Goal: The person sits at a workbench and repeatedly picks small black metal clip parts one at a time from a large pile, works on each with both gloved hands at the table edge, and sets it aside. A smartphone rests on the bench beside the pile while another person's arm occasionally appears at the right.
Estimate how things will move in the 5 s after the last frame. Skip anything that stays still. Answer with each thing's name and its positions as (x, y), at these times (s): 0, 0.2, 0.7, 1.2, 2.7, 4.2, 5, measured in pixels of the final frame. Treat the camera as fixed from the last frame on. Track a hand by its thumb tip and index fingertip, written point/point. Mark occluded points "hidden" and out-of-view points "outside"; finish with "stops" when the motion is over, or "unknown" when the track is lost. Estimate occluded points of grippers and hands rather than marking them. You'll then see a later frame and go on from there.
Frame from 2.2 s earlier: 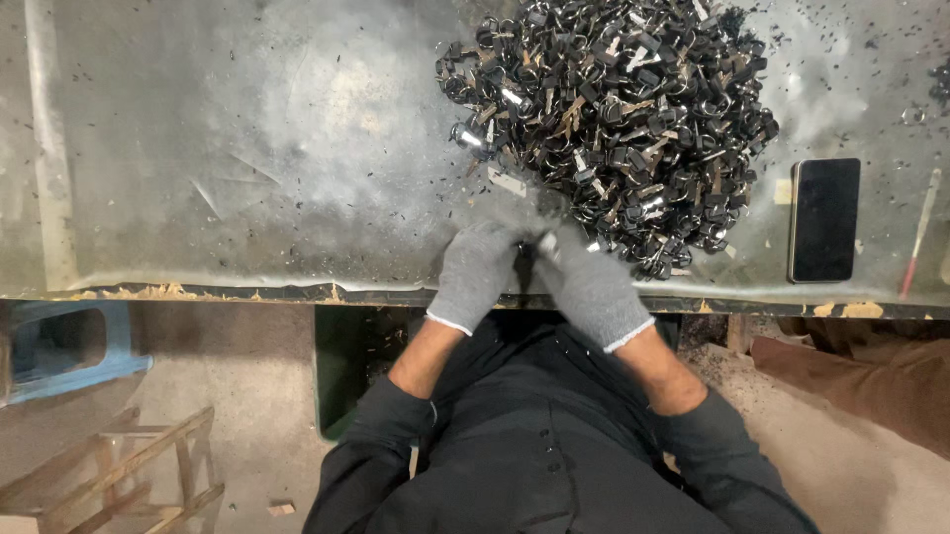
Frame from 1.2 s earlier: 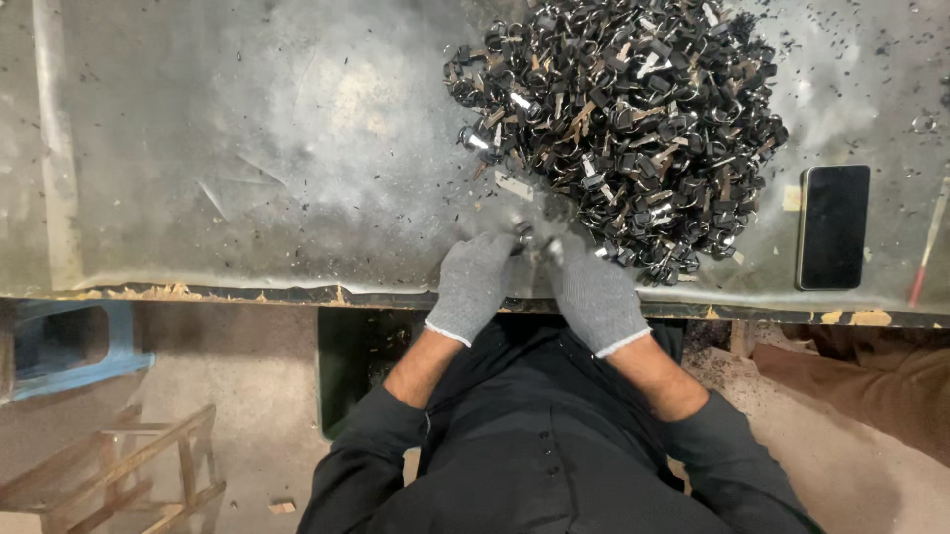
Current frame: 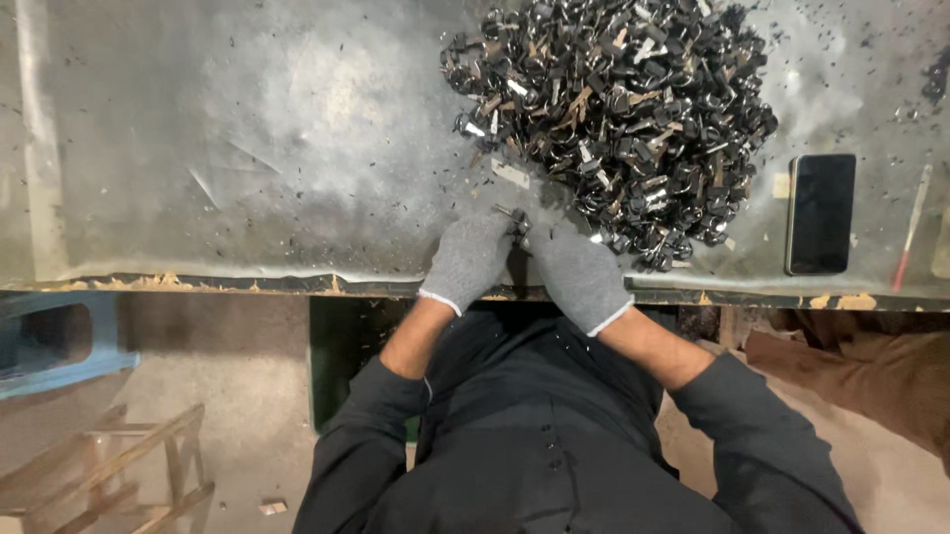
left hand: (507, 236)/(511, 227) (511, 240)/(508, 230) (508, 248)/(501, 239) (503, 250)/(509, 237) (501, 263)/(511, 233) (511, 243)/(511, 232) (507, 245)/(520, 223)
right hand: (547, 250)/(548, 227) (545, 247)/(550, 231) (529, 258)/(535, 236) (537, 255)/(540, 242) (536, 264)/(542, 246) (532, 264)/(544, 239) (541, 254)/(544, 210)

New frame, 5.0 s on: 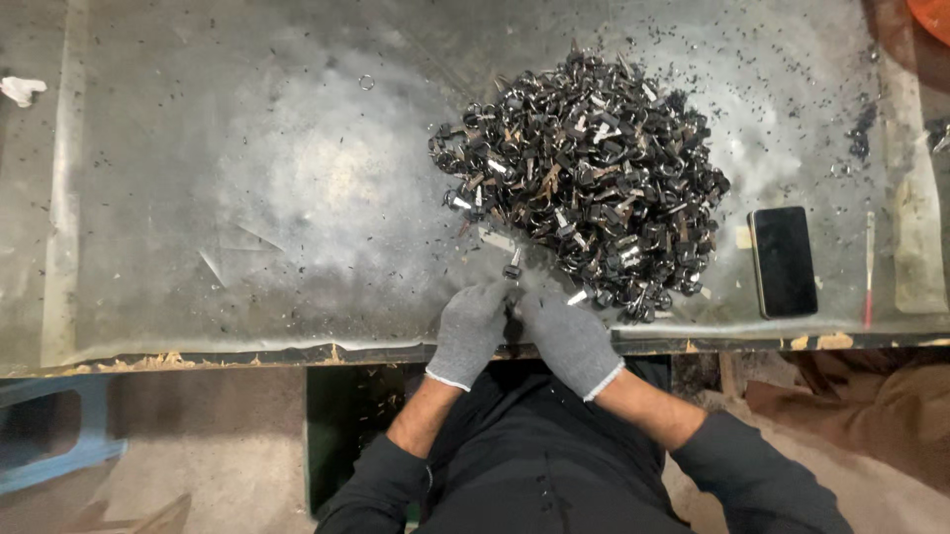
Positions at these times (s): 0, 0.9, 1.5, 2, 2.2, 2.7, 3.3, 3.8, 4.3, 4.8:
black-headed keys on a ring: (512, 271) (501, 272) (505, 282) (510, 288) (431, 343) hidden hidden hidden hidden hidden
black-headed keys on a ring: (460, 202) (460, 202) (460, 202) (460, 202) (460, 202) (472, 216) (520, 305) (517, 283) (514, 284) (507, 286)
small metal trimming blade: hidden hidden hidden (517, 296) (527, 305) (533, 312) (535, 315) (525, 307) (515, 300) (519, 297)
left hand: (499, 306)/(509, 284) (487, 312)/(499, 278) (497, 317)/(490, 316) (504, 310)/(500, 310) (436, 346)/(424, 341) (476, 223)/(471, 201) (491, 320)/(506, 304) (493, 305)/(497, 295) stops
right hand: (532, 313)/(532, 271) (512, 306)/(508, 290) (536, 319)/(526, 284) (523, 310)/(524, 290) (528, 319)/(536, 284) (527, 327)/(540, 281) (519, 320)/(516, 287) (520, 314)/(526, 301) (514, 318)/(522, 298) (519, 306)/(522, 291)

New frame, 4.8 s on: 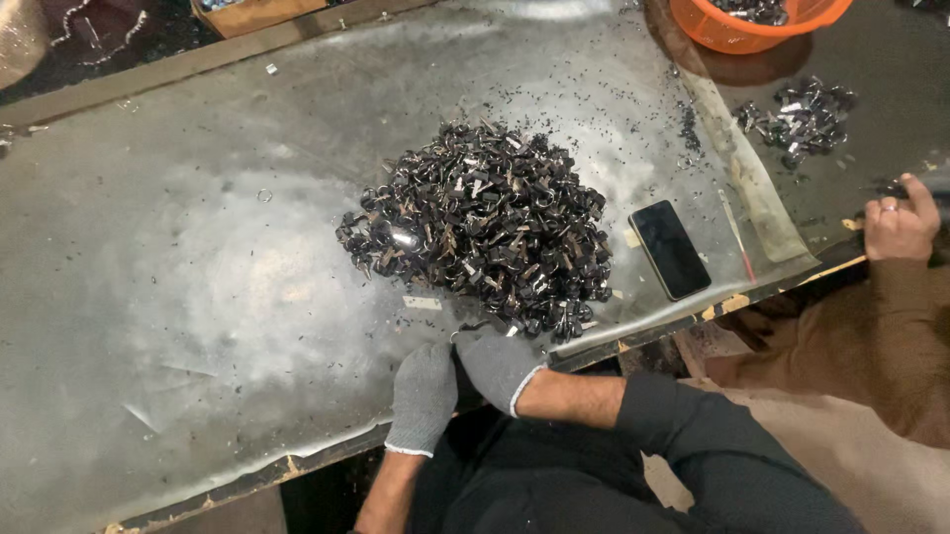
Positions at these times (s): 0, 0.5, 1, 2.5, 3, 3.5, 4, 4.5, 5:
right hand: (471, 358)/(470, 342) (471, 366)/(471, 355) (471, 354)/(472, 347) (472, 357)/(472, 344) (471, 369)/(460, 332) (472, 355)/(456, 327) (471, 357)/(452, 327) (471, 360)/(470, 345) (467, 371)/(465, 358)

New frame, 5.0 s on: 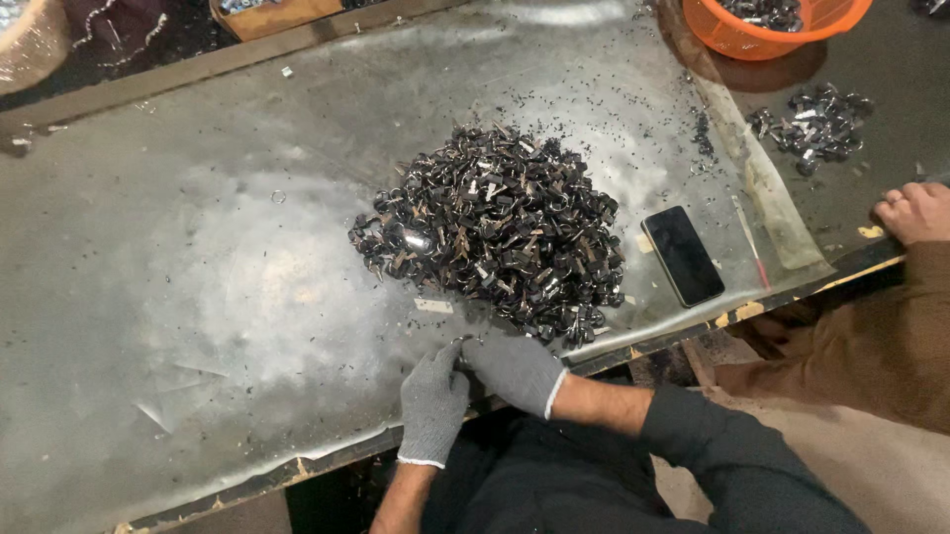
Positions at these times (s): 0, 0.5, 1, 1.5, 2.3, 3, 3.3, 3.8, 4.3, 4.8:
left hand: (454, 373)/(460, 341) (462, 374)/(454, 373) (465, 379)/(459, 384) (467, 382)/(461, 379) (460, 376)/(463, 364) (465, 377)/(466, 367) (471, 380)/(468, 366) (465, 376)/(464, 364) (456, 379)/(464, 351) (466, 378)/(459, 376)
right hand: (476, 375)/(474, 361) (499, 365)/(494, 347) (481, 382)/(483, 373) (490, 367)/(487, 353) (486, 381)/(486, 367) (489, 371)/(490, 353) (490, 371)/(492, 352) (488, 380)/(473, 342) (489, 376)/(483, 356) (501, 379)/(497, 356)

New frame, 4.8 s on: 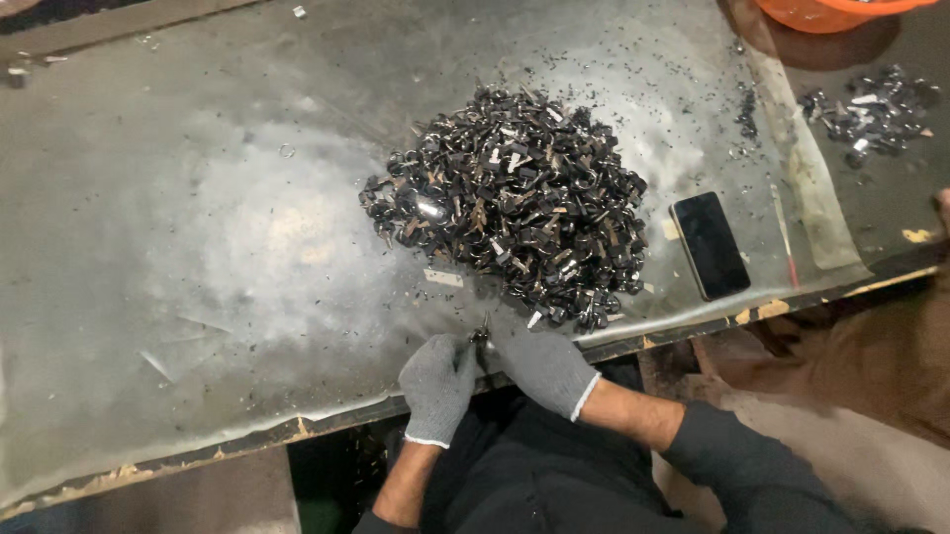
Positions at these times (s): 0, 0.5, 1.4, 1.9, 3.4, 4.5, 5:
black-headed keys on a ring: (479, 337) (480, 334) (475, 317) (486, 334) (471, 312) hidden hidden
black-headed keys on a ring: hidden hidden hidden hidden hidden (390, 312) (484, 345)
small metal trimming blade: (490, 335) (490, 336) (498, 344) (496, 381) hidden (494, 335) (507, 354)
left hand: (470, 351)/(463, 348) (475, 351)/(474, 348) (475, 349)/(463, 349) (475, 339)/(480, 306) (469, 354)/(475, 324) (406, 296)/(399, 282) (468, 356)/(464, 342)
right hand: (506, 354)/(503, 330) (502, 352)/(508, 342) (498, 359)/(507, 337) (502, 395)/(506, 369) (501, 347)/(502, 330) (488, 355)/(501, 337) (492, 366)/(485, 332)

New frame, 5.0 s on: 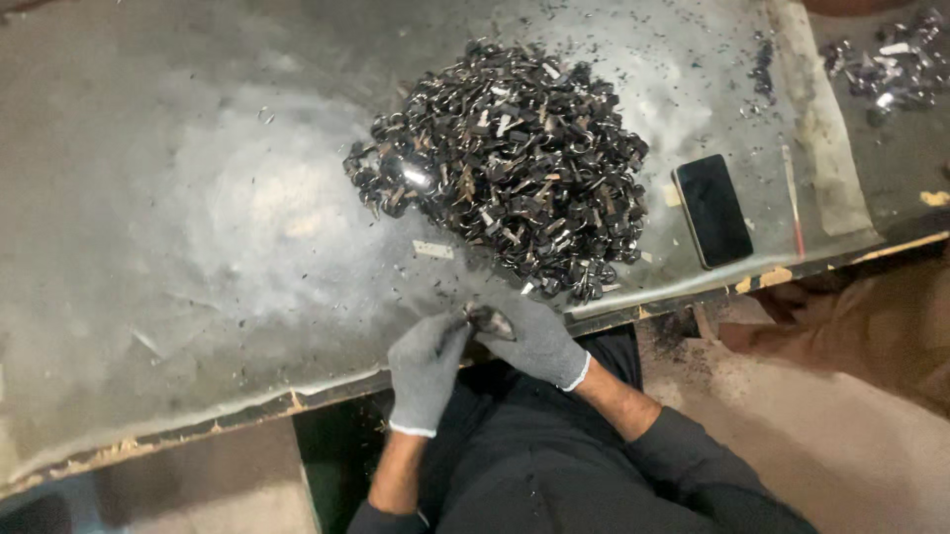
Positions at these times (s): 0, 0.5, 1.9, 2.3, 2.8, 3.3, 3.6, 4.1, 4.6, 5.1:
black-headed keys on a ring: (478, 316) (474, 316) (480, 282) (479, 280) (478, 285) (466, 283) (467, 280) (464, 279) (462, 286) (471, 298)
small metal trimming blade: (502, 325) (492, 317) hidden hidden (482, 301) (476, 294) (480, 297) (480, 291) (488, 285) (480, 315)
left hand: (462, 328)/(458, 313) (462, 354)/(466, 333) (467, 310)/(466, 301) (467, 306)/(463, 295) (464, 311)/(463, 302) (463, 309)/(462, 300) (464, 307)/(460, 298) (459, 308)/(454, 288) (461, 317)/(443, 292) (464, 327)/(459, 321)
right hand: (487, 337)/(480, 303) (492, 326)/(482, 289) (495, 308)/(498, 300) (497, 300)/(502, 282) (489, 310)/(499, 298) (478, 311)/(486, 296) (479, 308)/(485, 288) (488, 310)/(491, 287) (484, 302)/(492, 276) (495, 324)/(500, 314)

